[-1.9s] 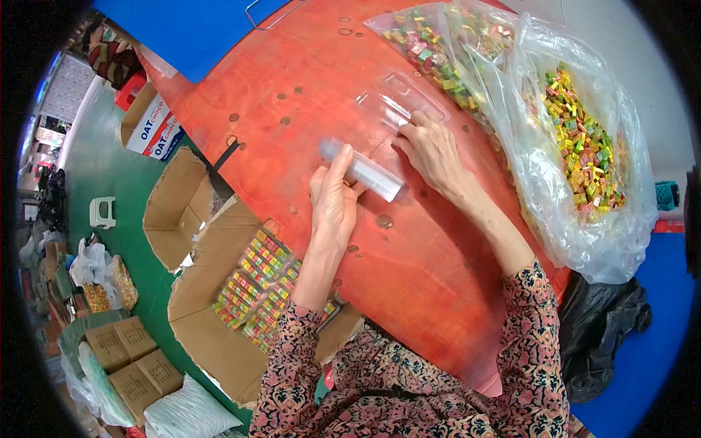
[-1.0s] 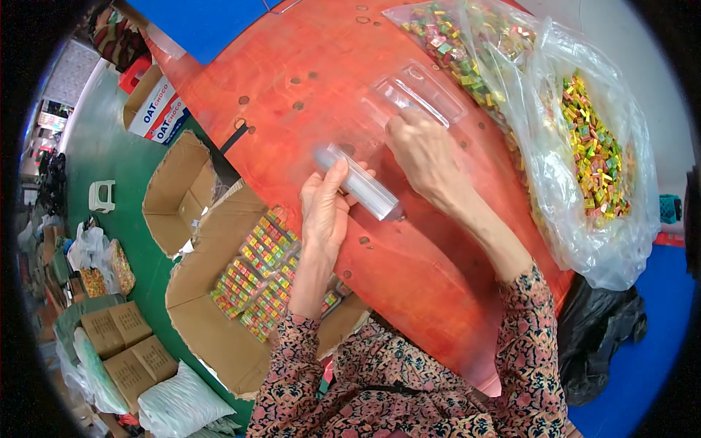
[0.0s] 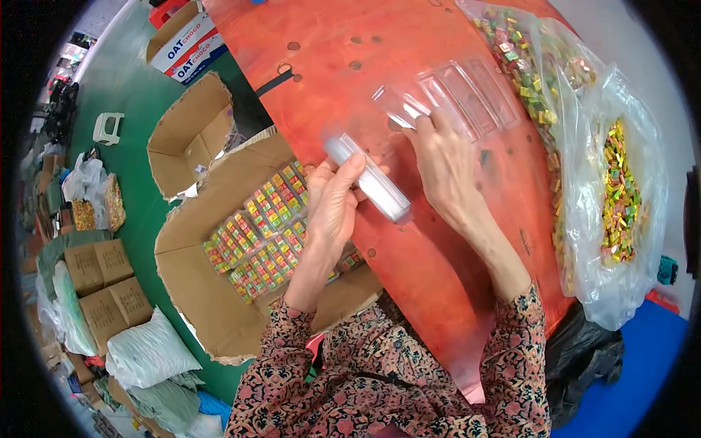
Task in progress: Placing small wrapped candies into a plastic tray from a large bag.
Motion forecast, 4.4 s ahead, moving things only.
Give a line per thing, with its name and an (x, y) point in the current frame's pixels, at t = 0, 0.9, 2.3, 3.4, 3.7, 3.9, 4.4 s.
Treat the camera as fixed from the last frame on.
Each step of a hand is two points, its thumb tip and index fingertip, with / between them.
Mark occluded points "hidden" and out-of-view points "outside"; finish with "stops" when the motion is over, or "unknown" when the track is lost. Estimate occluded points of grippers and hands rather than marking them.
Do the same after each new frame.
stack of clear plastic trays: (369, 177) (340, 171) (425, 204) (438, 225) (446, 233) (450, 239) (426, 233)
clear plastic tray: hidden (381, 133) (393, 123) stops
clear plastic tray: hidden hidden (522, 200) (522, 177) stops
left hand: (358, 156)/(362, 153) (323, 146)/(330, 143) (427, 187)/(425, 175) (443, 207)/(439, 194) (450, 216)/(445, 199) (457, 225)/(451, 202) (430, 219)/(425, 198)
right hand: (422, 142)/(418, 133) (393, 157)/(392, 155) (518, 194)/(517, 192) (516, 209)/(519, 216) (487, 228)/(495, 225) (461, 254)/(458, 254) (471, 221)/(477, 224)

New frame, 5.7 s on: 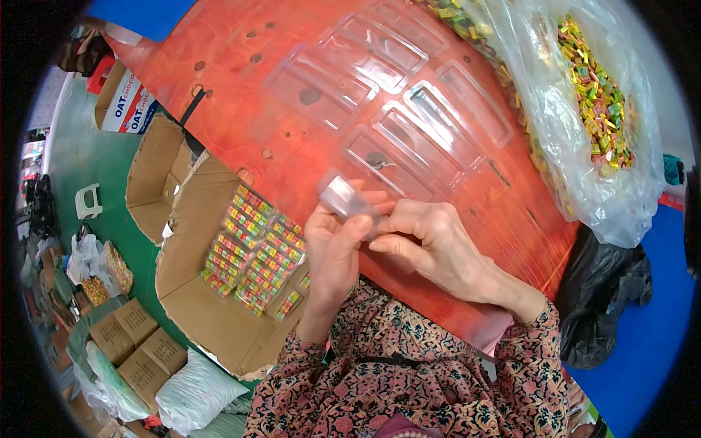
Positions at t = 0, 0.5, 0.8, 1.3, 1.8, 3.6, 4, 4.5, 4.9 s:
stack of clear plastic trays: (359, 212) (325, 227) (325, 232) (379, 256) (433, 269) (443, 262) (450, 263) (460, 263) (461, 267)
clear plastic tray: hidden hidden hidden hidden (520, 208) (524, 179) (524, 185) (530, 194) (530, 194)
left hand: (366, 216)/(357, 184) (320, 221)/(310, 192) (317, 225)/(307, 199) (376, 255)/(373, 214) (438, 261)/(433, 228) (450, 249)/(444, 223) unknown
right hand: (380, 244)/(382, 232) (380, 223)/(387, 219) (368, 222)/(375, 214) (398, 273)/(393, 274) (517, 215)/(517, 218) (510, 182)/(516, 172) (509, 203)/(517, 193) (474, 283)/(471, 280) (477, 277)/(473, 279)

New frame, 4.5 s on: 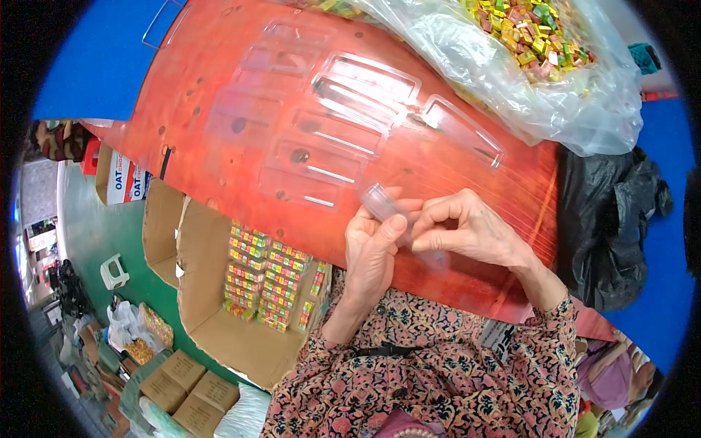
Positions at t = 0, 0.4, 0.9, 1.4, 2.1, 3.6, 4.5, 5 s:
stack of clear plastic trays: (403, 227) (407, 230) (402, 236) (405, 237) (390, 243) (370, 260) (346, 271) (348, 266)
left hand: (399, 216)/(396, 190) (403, 220)/(396, 191) (399, 226)/(396, 199) (404, 231)/(400, 200) (390, 236)/(387, 207) (373, 262)/(360, 227) (337, 269)/(331, 238) (344, 265)/(332, 235)
right hand: (420, 242)/(422, 241) (424, 236)/(426, 240) (453, 195)/(458, 189) (426, 255)/(429, 260) (423, 257)/(428, 246) (412, 263)/(416, 251) (405, 269)/(409, 270) (398, 263)/(407, 249)

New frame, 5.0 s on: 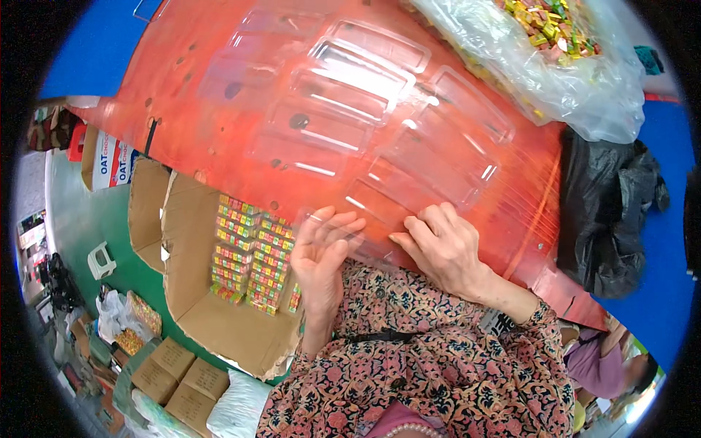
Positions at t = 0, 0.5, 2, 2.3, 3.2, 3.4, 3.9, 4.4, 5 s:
clear plastic tray: (389, 210) (402, 216) stops
large clear bag of candies: (542, 35) (542, 35) outside outside outside outside outside outside (527, 12)
left hand: (345, 239)/(331, 207) (351, 244)/(335, 209) (510, 70)/(532, 19) (502, 76)/(517, 8) (515, 66)/(524, 2) (522, 74)/(531, 5) (515, 54)/outside (525, 65)/outside (567, 8)/outside
right hand: (401, 238)/(412, 223) (421, 230)/(432, 185) (609, 118)/(628, 83) (610, 46)/(618, 21) unknown

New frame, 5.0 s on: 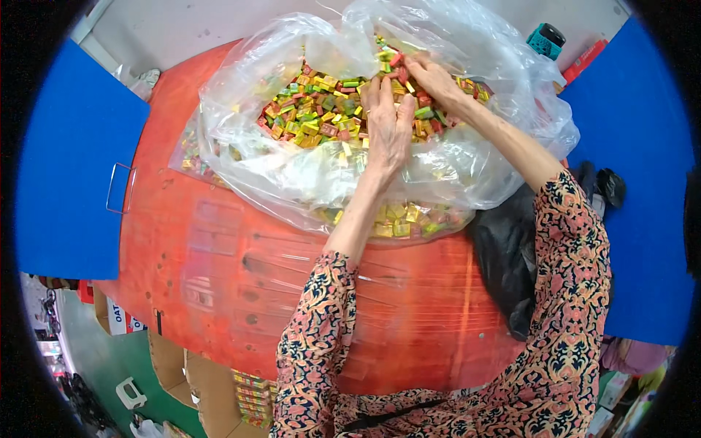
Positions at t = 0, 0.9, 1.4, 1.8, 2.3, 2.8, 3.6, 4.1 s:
clear plastic tray: (365, 272) (365, 272) (365, 272) (365, 272) (365, 272) (359, 264) (367, 257) (357, 258)
handful of wrapped candies: (392, 90) (373, 123) (380, 140) (351, 199) (315, 329) (319, 336) (335, 338) (332, 341)
green wrapped candy: hidden hidden hidden hidden (389, 268) (371, 260) stops
yellow wrapped candy: hidden hidden hidden hidden (403, 263) (386, 255) hidden hidden
pink wrapped candy: hidden hidden hidden hidden (334, 330) (335, 336) (353, 340) (355, 343)
left hand: (408, 97)/(384, 75) (343, 97)/(369, 88) (341, 110)/(371, 92) (312, 180)/(338, 156) (289, 311)/(304, 296) (293, 318)/(309, 306) (309, 321)/(327, 311) (306, 324)/(324, 309)
right hand: (399, 58)/(404, 68) (381, 72)/(375, 83) (428, 54)/(405, 76) (490, 87)/(454, 133) (380, 255)/(384, 260) (373, 255)/(376, 244) (410, 264)/(412, 250) (384, 252)/(381, 247)

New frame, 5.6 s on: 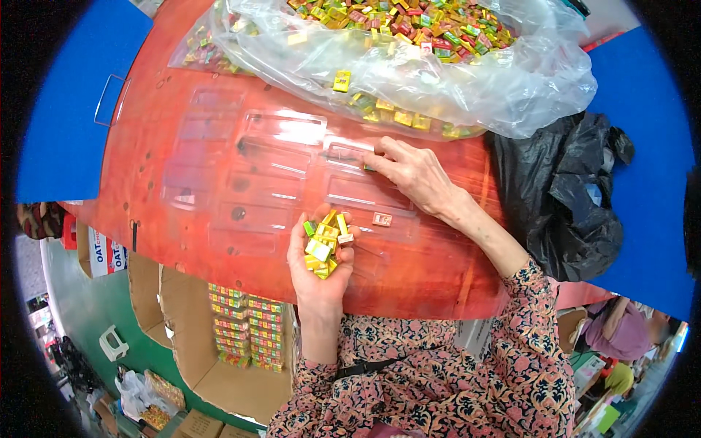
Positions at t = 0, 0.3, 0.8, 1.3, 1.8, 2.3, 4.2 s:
right hand: (388, 170)/(368, 158) (433, 49)/(427, 35) (434, 54)/(439, 46) (390, 148)/(397, 147) (402, 154)/(406, 150) (398, 163)/(408, 156) (475, 28)/(477, 26)

